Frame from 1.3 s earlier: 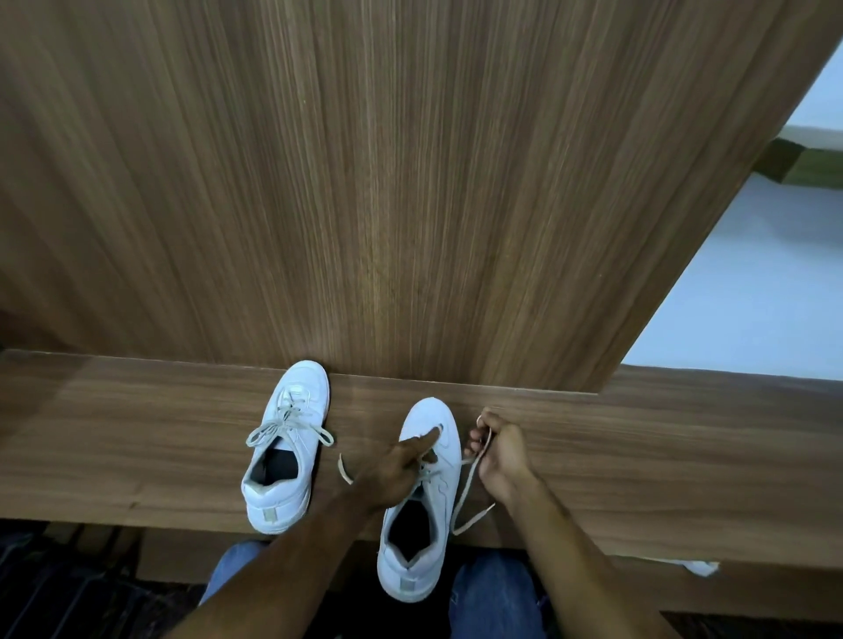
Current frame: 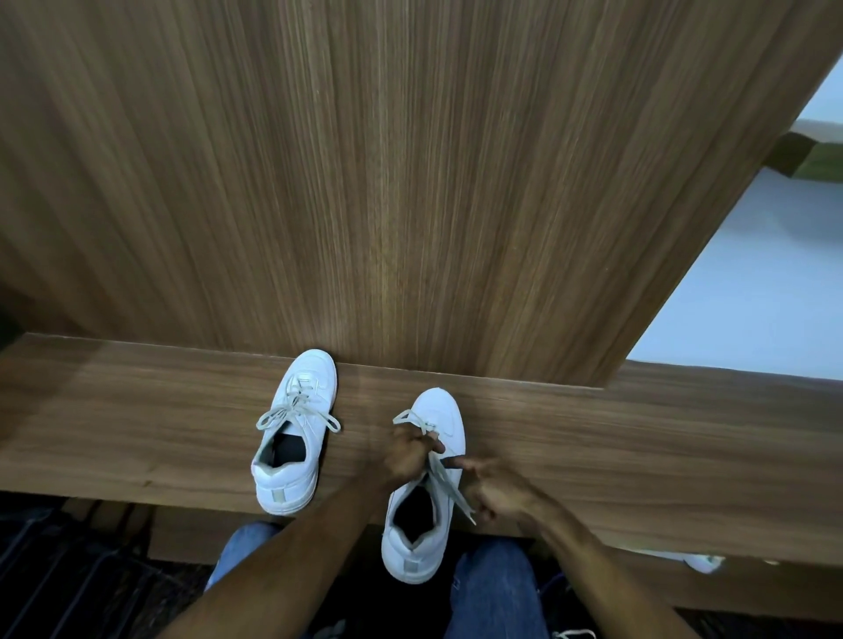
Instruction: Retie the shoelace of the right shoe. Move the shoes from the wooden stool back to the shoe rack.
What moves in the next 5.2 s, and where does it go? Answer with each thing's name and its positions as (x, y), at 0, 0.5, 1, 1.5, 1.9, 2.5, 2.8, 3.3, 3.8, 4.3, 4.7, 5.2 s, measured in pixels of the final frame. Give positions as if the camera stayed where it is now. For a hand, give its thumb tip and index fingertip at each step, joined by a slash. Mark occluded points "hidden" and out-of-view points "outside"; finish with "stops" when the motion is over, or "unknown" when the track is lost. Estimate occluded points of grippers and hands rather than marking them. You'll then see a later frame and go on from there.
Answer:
white sneaker: (424, 485) (422, 486) (422, 486) (424, 486) (424, 484) (422, 486) (419, 481) (420, 478) (390, 436) (380, 415) (281, 301) outside
white sneaker: (295, 432) (295, 432) (295, 432) (295, 432) (295, 432) (295, 432) (295, 432) (297, 430) (316, 442) (313, 431) (193, 339) outside
left hand: (430, 433)/(439, 451) (433, 438)/(431, 459) (417, 455)/(424, 450) (423, 442)/(427, 455) (414, 455)/(411, 443) (426, 437)/(408, 455) (402, 452)/(379, 471) (321, 453)/(304, 449) (359, 486)/(345, 466) (348, 458)/(333, 456) (257, 360)/(236, 376) outside
right hand: (472, 496)/(440, 473) (424, 460)/(418, 468) (431, 463)/(425, 456) (428, 457)/(421, 464) (432, 464)/(426, 461) (453, 460)/(435, 460) (465, 470)/(463, 457) (383, 527)/(404, 522) (373, 493)/(376, 477) (371, 461)/(375, 452) (286, 356)/(290, 348) outside

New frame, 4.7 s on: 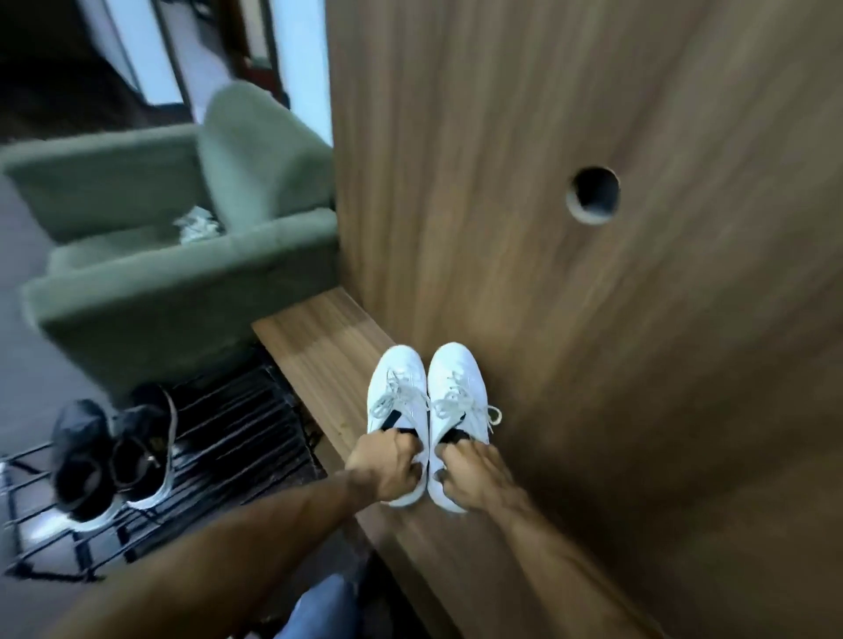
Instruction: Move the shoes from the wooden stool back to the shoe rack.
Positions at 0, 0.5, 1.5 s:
white sneaker: (458, 422) (299, 320) (236, 374)
white sneaker: (398, 420) (239, 334) (194, 394)
left hand: (421, 459)/(405, 456) (275, 360)/(263, 367) (224, 409)/(221, 420)
right hand: (438, 465)/(444, 456) (294, 358)/(304, 353) (239, 401)/(239, 403)

